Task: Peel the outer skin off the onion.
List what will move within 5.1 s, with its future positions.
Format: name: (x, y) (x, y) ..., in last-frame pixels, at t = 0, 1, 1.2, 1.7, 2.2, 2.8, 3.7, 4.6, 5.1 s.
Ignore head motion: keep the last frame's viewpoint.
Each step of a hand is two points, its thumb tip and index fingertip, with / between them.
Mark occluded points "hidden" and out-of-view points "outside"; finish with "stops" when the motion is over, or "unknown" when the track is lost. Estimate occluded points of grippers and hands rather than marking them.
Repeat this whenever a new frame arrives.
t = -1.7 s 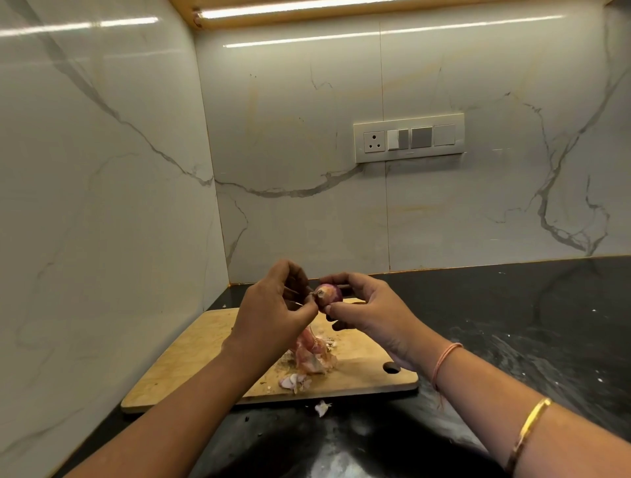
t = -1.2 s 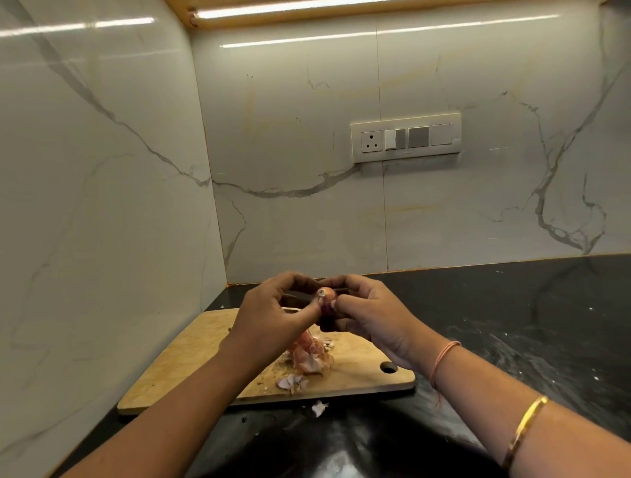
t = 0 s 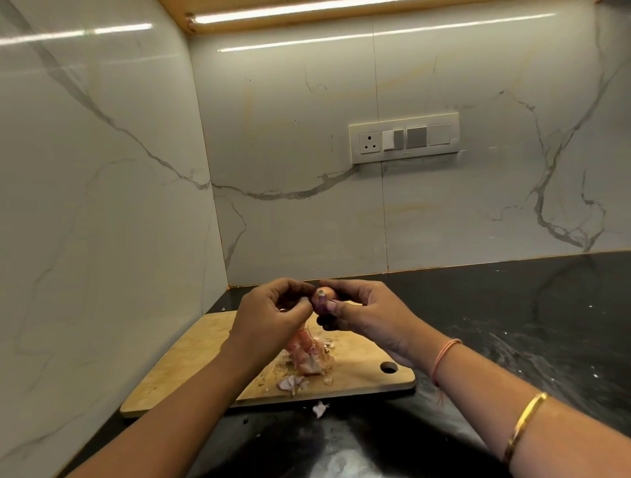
left hand: (313, 297)/(320, 288) (307, 293)/(310, 294) (317, 296)/(314, 296) (317, 295)/(315, 289) (326, 313)/(333, 281) (330, 314)/(330, 295) (331, 310)/(330, 290) (319, 296)/(311, 287) (310, 290)/(314, 289)
right hand: (323, 307)/(312, 286) (323, 304)/(312, 288) (326, 301)/(313, 287) (328, 296)/(316, 283) (333, 287)/(315, 291) (332, 285)/(317, 298) (333, 282)/(318, 298) (328, 288)/(316, 278) (317, 303)/(319, 278)

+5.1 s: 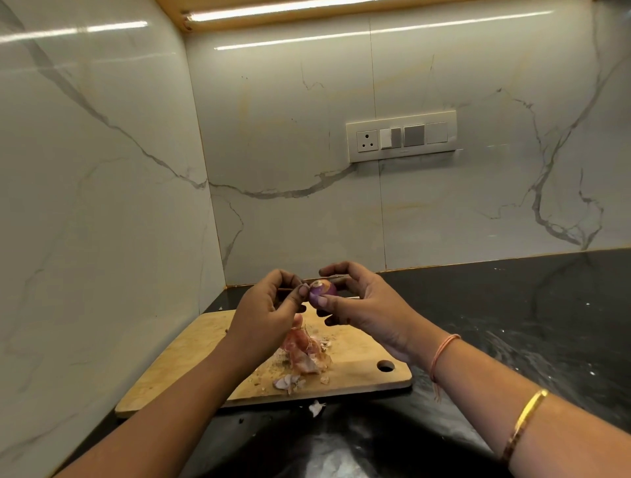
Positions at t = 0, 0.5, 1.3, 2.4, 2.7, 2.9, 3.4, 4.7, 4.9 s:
left hand: (306, 288)/(310, 287) (308, 291)/(312, 280) (305, 298)/(305, 298) (305, 294)/(304, 291) (287, 285)/(288, 284) (302, 296)/(312, 286) (317, 302)/(313, 303) (315, 294)/(314, 293) (310, 296)/(310, 298)
right hand: (313, 301)/(315, 277) (322, 302)/(308, 285) (317, 309)/(302, 283) (316, 307)/(309, 290) (327, 303)/(306, 293) (331, 299)/(310, 288) (325, 302)/(310, 292) (316, 308)/(311, 284) (314, 308)/(310, 288)

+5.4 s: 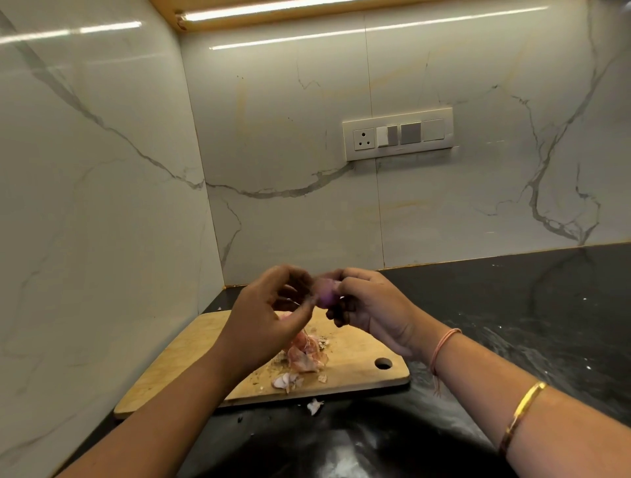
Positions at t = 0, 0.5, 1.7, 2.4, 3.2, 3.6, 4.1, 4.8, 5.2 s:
left hand: (319, 301)/(321, 282) (323, 311)/(334, 280) (323, 309)/(334, 285) (323, 310)/(331, 292) (312, 296)/(312, 289) (306, 298)/(308, 298) (321, 303)/(333, 275) (322, 304)/(334, 287) (322, 306)/(335, 288)
right hand: (330, 288)/(314, 286) (331, 284)/(315, 293) (332, 283)/(317, 293) (334, 285)/(319, 294) (318, 306)/(313, 279) (311, 309)/(312, 286) (334, 278)/(314, 288) (336, 281)/(317, 299) (337, 281)/(317, 299)

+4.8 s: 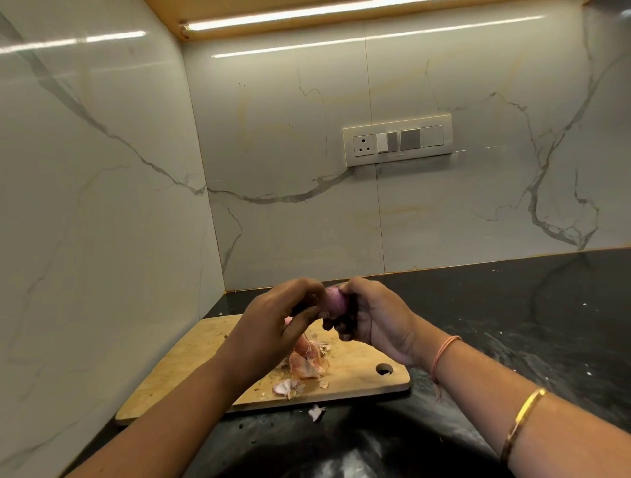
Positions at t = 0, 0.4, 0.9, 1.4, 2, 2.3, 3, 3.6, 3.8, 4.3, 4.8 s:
left hand: (323, 310)/(335, 293) (323, 312)/(336, 294) (316, 302)/(309, 291) (311, 303)/(306, 295) (294, 294)/(299, 289) (321, 301)/(319, 291) (306, 299)/(312, 292) (328, 316)/(333, 293) (328, 316)/(332, 303) (327, 314)/(331, 306) (324, 312)/(327, 305)
right hand: (337, 287)/(318, 305) (338, 286)/(318, 305) (331, 294)/(318, 289) (318, 313)/(315, 293) (330, 294)/(308, 296) (321, 302)/(309, 296) (331, 296)/(313, 294) (337, 283)/(322, 297) stops

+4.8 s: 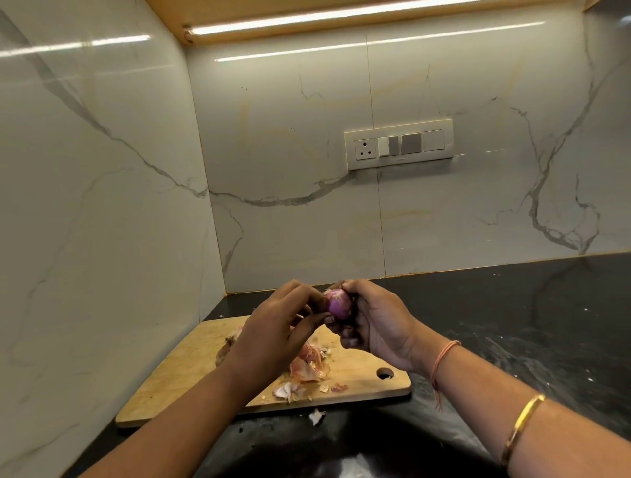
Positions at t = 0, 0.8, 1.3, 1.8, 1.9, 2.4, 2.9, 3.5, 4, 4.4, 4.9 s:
small red onion: (337, 304) (320, 309) (324, 310) (332, 307) (333, 307) (333, 307) (331, 306) (329, 303) (323, 309) stops
left hand: (325, 315)/(328, 308) (306, 303)/(308, 304) (304, 301)/(307, 301) (298, 303)/(303, 298) (300, 306)/(313, 302) (321, 309)/(325, 302) (313, 307)/(320, 306) (306, 297)/(313, 291) (319, 306)/(318, 295) (313, 305)/(316, 291) (316, 312)/(319, 295)
right hand: (340, 285)/(323, 302) (318, 314)/(317, 295) (332, 303)/(314, 302) (338, 294)/(324, 300) (339, 293)/(327, 296) (337, 292)/(323, 299) (339, 295)/(324, 296) (324, 316)/(314, 292) (320, 325)/(310, 298) (326, 315)/(313, 298) (318, 324)/(311, 301)

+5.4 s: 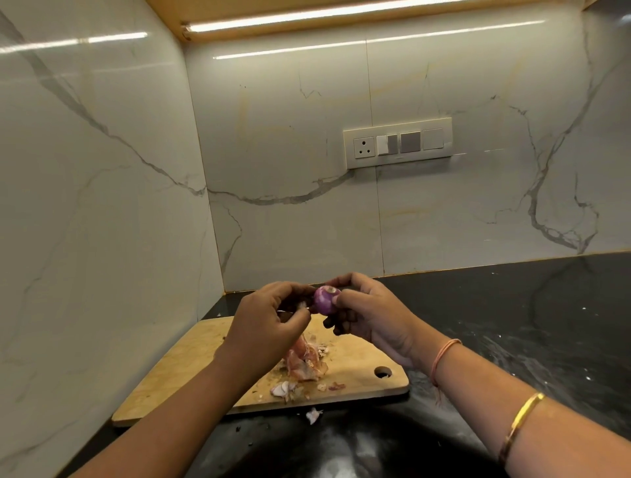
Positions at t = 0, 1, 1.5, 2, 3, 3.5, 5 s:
small red onion: (327, 300) (323, 299) (322, 293) (317, 294) (312, 302) (316, 300) (316, 309)
left hand: (310, 303)/(320, 285) (325, 322)/(331, 290) (314, 313)/(322, 281) (314, 311)/(310, 281) (309, 303)/(312, 273) (311, 300)/(312, 274) (306, 302)/(311, 283)
right hand: (325, 299)/(319, 291) (324, 292)/(314, 298) (331, 282)/(314, 295) (322, 304)/(317, 285) (305, 320)/(309, 297) (310, 318)/(311, 294) (307, 329)/(307, 301)

